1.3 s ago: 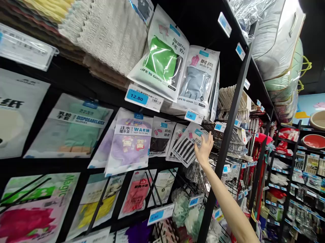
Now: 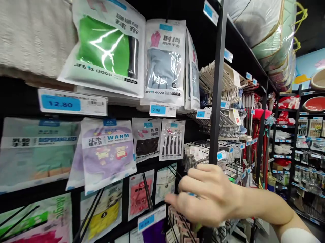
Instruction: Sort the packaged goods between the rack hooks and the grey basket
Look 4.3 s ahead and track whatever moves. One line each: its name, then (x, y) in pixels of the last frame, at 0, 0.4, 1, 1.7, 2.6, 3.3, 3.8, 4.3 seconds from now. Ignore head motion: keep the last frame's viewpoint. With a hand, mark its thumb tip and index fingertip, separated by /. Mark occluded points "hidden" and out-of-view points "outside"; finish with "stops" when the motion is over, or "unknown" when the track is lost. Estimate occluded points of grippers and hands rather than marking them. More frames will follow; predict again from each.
black-and-white striped sleeve packet: hidden hidden outside (261, 217) outside outside outside outside

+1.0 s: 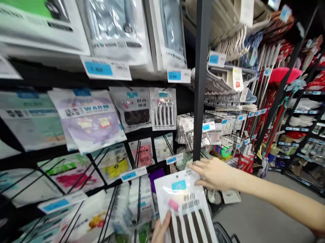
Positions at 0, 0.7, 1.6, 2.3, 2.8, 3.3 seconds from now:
black-and-white striped sleeve packet: (185, 215) (232, 184) (213, 203) (212, 203) (212, 199) (211, 200)
left hand: (170, 208)/(176, 206) (219, 238)/(219, 226) (206, 219)/(202, 210) (209, 227)/(200, 212) (206, 225)/(199, 212) (206, 226)/(198, 212)
right hand: (195, 186)/(189, 168) (239, 158)/(243, 161) (234, 169)/(230, 171) (231, 177)/(227, 167) (232, 172)/(228, 165) (231, 173)/(229, 165)

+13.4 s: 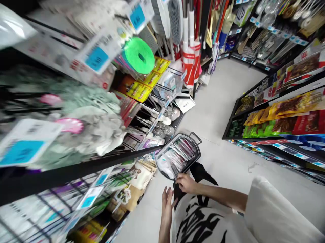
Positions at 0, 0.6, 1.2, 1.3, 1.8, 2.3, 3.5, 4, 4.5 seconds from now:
black-and-white striped sleeve packet: (175, 171) (173, 184) (172, 172) (171, 174) (169, 169) (179, 171) (184, 171) (171, 183) (183, 181)
left hand: (170, 190)/(167, 185) (174, 196)/(171, 181) (171, 208)/(169, 189) (169, 209)/(168, 189) (167, 203)/(167, 186) (174, 200)/(173, 186) (177, 200)/(171, 188) (171, 200)/(169, 181) (175, 198)/(172, 181)

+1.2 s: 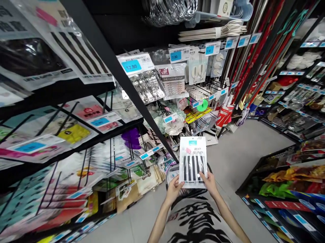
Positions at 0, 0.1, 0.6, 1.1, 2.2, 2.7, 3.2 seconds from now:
black-and-white striped sleeve packet: (193, 162) (192, 163) (192, 159) (197, 165) (200, 166) (191, 167) (196, 173)
right hand: (200, 172)/(199, 174) (199, 173)/(197, 174) (199, 174)/(197, 174) (205, 169)/(201, 168) (208, 170)/(204, 168) (196, 173)/(193, 173) (205, 169)/(202, 168)

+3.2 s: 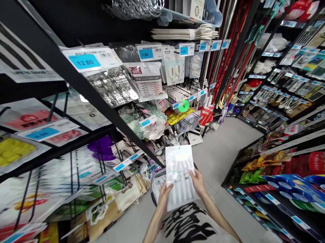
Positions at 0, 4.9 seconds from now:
black-and-white striped sleeve packet: (181, 175) (167, 180)
right hand: (190, 170)/(187, 169) (179, 175)/(177, 181)

